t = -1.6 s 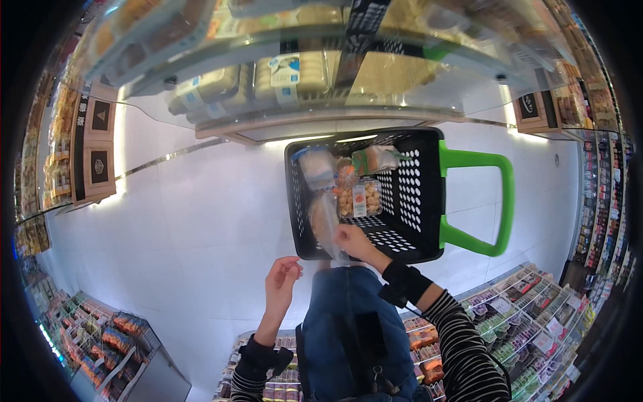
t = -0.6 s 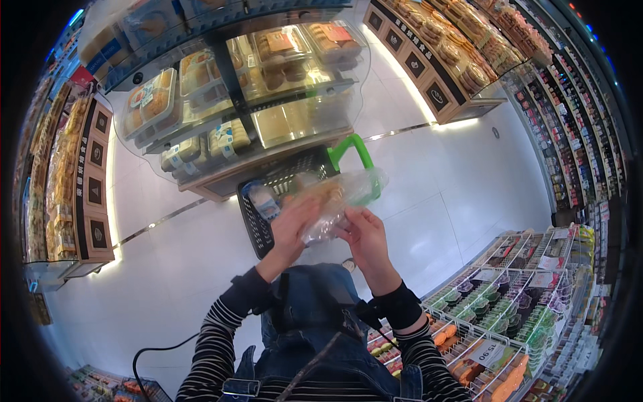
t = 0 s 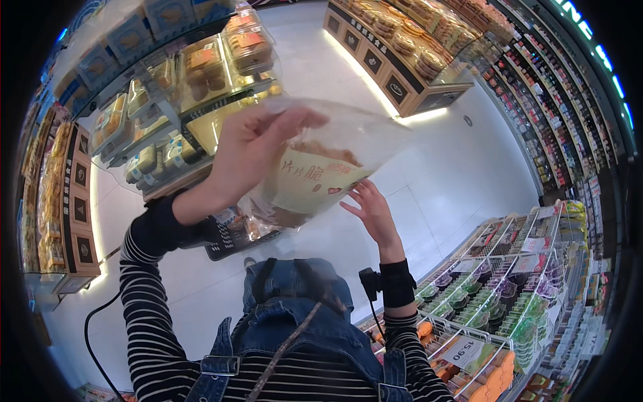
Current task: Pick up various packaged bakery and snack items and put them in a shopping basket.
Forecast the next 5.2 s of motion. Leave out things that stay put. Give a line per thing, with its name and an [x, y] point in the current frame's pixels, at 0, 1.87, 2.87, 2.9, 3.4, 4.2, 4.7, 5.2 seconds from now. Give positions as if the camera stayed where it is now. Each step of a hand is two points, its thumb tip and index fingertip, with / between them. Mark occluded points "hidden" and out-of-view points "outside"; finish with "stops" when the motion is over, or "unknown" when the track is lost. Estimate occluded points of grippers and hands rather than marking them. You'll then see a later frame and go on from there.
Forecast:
clear bag of spiral crisps with pale yellow label: [313, 169] [515, 134] [523, 123] [524, 121] [518, 101] [526, 99] [523, 88] [515, 71]
left hand: [298, 113]/[316, 112] [479, 63]/[487, 78] [518, 117]/[514, 112] [518, 116]/[514, 111] [515, 101]/[509, 99] [525, 97]/[520, 93] [520, 86]/[515, 83] [513, 70]/[508, 68]
right hand: [366, 188]/[357, 176] [516, 160]/[506, 150] [525, 138]/[519, 139] [525, 136]/[521, 136] [527, 112]/[522, 112] [531, 108]/[526, 107] [528, 96]/[524, 94] [522, 78]/[516, 77]

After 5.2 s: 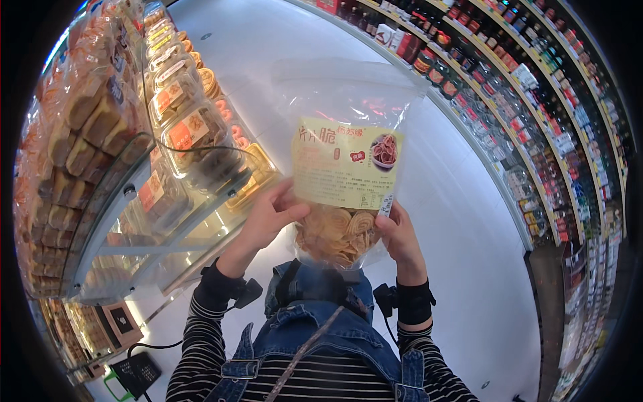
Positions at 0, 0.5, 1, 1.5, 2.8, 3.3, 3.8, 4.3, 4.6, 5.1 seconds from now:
clear bag of spiral crisps with pale yellow label: [345, 176] [351, 88] [320, 56] [268, 26] [221, 25] [196, 28] [180, 31] [167, 34] [163, 33] [161, 35]
bag of stacked round cookies with orange tie: hidden hidden hidden hidden hidden hidden hidden [118, 4] [118, 4] [99, 31]
left hand: [305, 204]/[303, 174] [327, 111]/[318, 103] [311, 73]/[297, 69] [262, 41]/[252, 42] [248, 17]/[227, 30] [219, 25]/[206, 34] [199, 25]/[188, 37] [189, 18]/[176, 36] [186, 16]/[173, 36] [184, 16]/[171, 37]
right hand: [377, 215]/[368, 188] [388, 100]/[372, 95] [355, 60]/[340, 60] [296, 23]/[284, 28] [241, 15]/[230, 25] [218, 13]/[204, 23] [197, 15]/[186, 25] outside outside [97, 24]/[93, 26]

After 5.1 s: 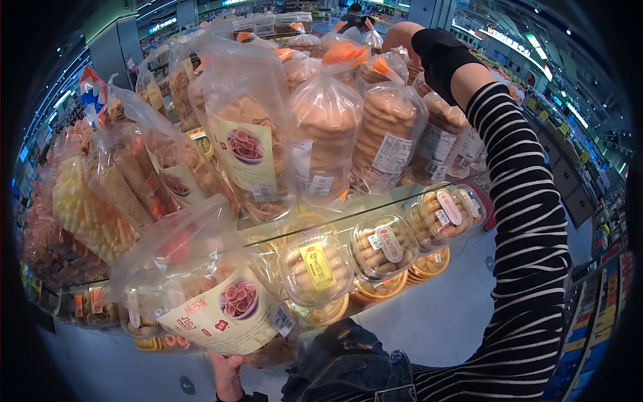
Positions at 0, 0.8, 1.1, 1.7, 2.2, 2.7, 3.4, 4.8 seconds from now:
clear bag of spiral crisps with pale yellow label: [216, 299] [216, 305] [215, 307] [214, 307] [211, 309] [217, 304] [223, 311] [227, 306]
bag of stacked round cookies with orange tie: [387, 68] [415, 69] [417, 67] hidden hidden hidden hidden hidden
bag of stacked round cookies with orange tie: [301, 72] [301, 72] [301, 72] [301, 72] [301, 72] [301, 72] [318, 70] [367, 70]
left hand: [237, 357]/[220, 318] [236, 356]/[222, 315] [239, 359]/[222, 319] [243, 356]/[228, 322] [240, 360]/[219, 322] [244, 362]/[226, 322] [253, 362]/[235, 331] [252, 357]/[233, 327]
right hand: [378, 48]/[386, 40] [397, 50]/[396, 47] [410, 44]/[408, 42] [324, 48]/[322, 41] [312, 53]/[313, 47] [349, 27]/[349, 25] [331, 55]/[332, 51] [370, 44]/[373, 42]

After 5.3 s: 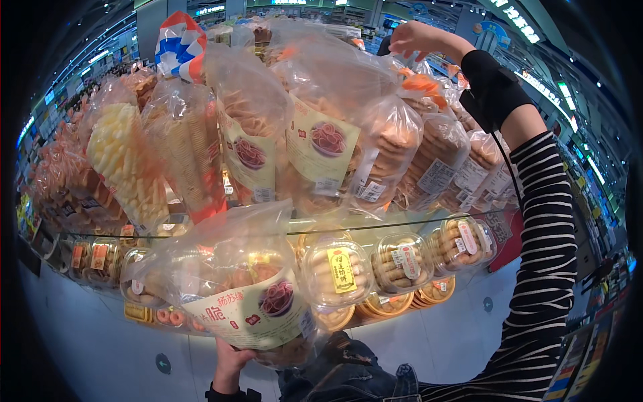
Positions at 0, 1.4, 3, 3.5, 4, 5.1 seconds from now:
clear bag of spiral crisps with pale yellow label: [241, 296] [231, 300] [229, 290] [214, 294] [209, 292] [201, 287]
left hand: [253, 351]/[237, 309] [250, 352]/[232, 315] [250, 346]/[232, 310] [228, 351]/[219, 312] [220, 351]/[215, 311] [216, 348]/[213, 312]
right hand: [391, 45]/[395, 44] [290, 40]/[291, 50] outside unknown

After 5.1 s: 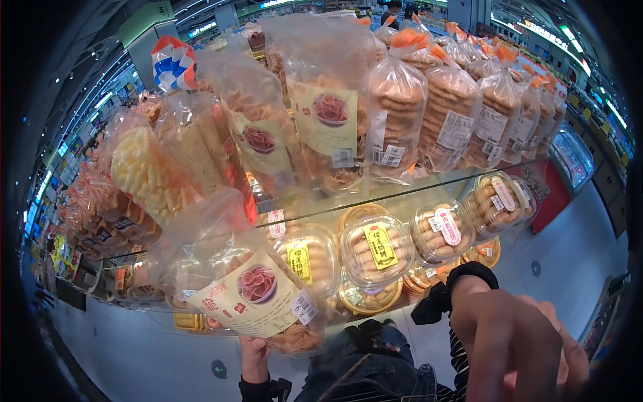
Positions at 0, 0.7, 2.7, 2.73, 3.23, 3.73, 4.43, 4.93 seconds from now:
clear bag of spiral crisps with pale yellow label: [239, 281] [240, 279] [263, 268] [263, 267] [261, 267] [264, 266] [259, 273] [263, 277]
bag of stacked round cookies with orange tie: [395, 119] [395, 119] [395, 119] [395, 119] [395, 119] [387, 112] [368, 85] [367, 79]
bag of stacked round cookies with orange tie: [449, 118] [449, 118] [432, 115] [433, 116] [438, 117] [444, 122] stops
left hand: [257, 339]/[254, 305] [261, 338]/[255, 303] [290, 335]/[280, 300] [291, 334]/[281, 299] [289, 336]/[278, 296] [288, 337]/[283, 297] [279, 330]/[271, 296] [281, 335]/[270, 297]

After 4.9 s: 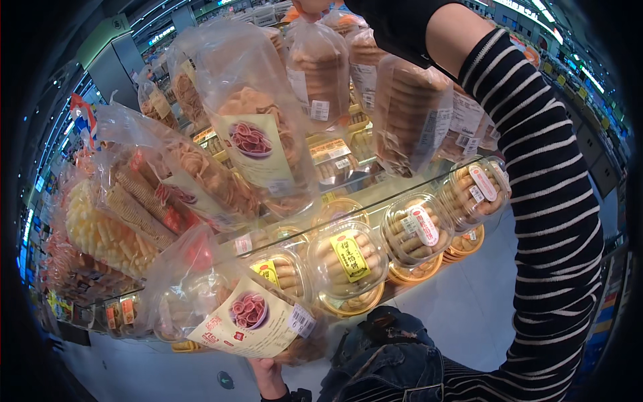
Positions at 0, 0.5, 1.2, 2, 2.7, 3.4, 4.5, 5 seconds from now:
clear bag of spiral crisps with pale yellow label: [239, 304] [234, 310] [259, 316] [384, 312] [436, 276] [423, 310] [448, 302] [458, 289]
clear bag of yellow puffed sticks: [100, 226] [100, 226] [100, 226] [100, 226] [108, 237] [109, 225] [110, 231] [110, 231]
left hand: [268, 360]/[251, 320] [265, 360]/[252, 327] [278, 361]/[257, 333] [350, 372]/[327, 315] [165, 248]/[129, 265] [160, 240]/[124, 255] [207, 219]/[165, 226] [198, 218]/[168, 226]
right hand: [313, 17]/[313, 11] outside [363, 302]/[328, 235] [395, 341]/[371, 288] [432, 329]/[421, 282] [408, 362]/[411, 312] [436, 354]/[442, 307] [451, 342]/[455, 294]

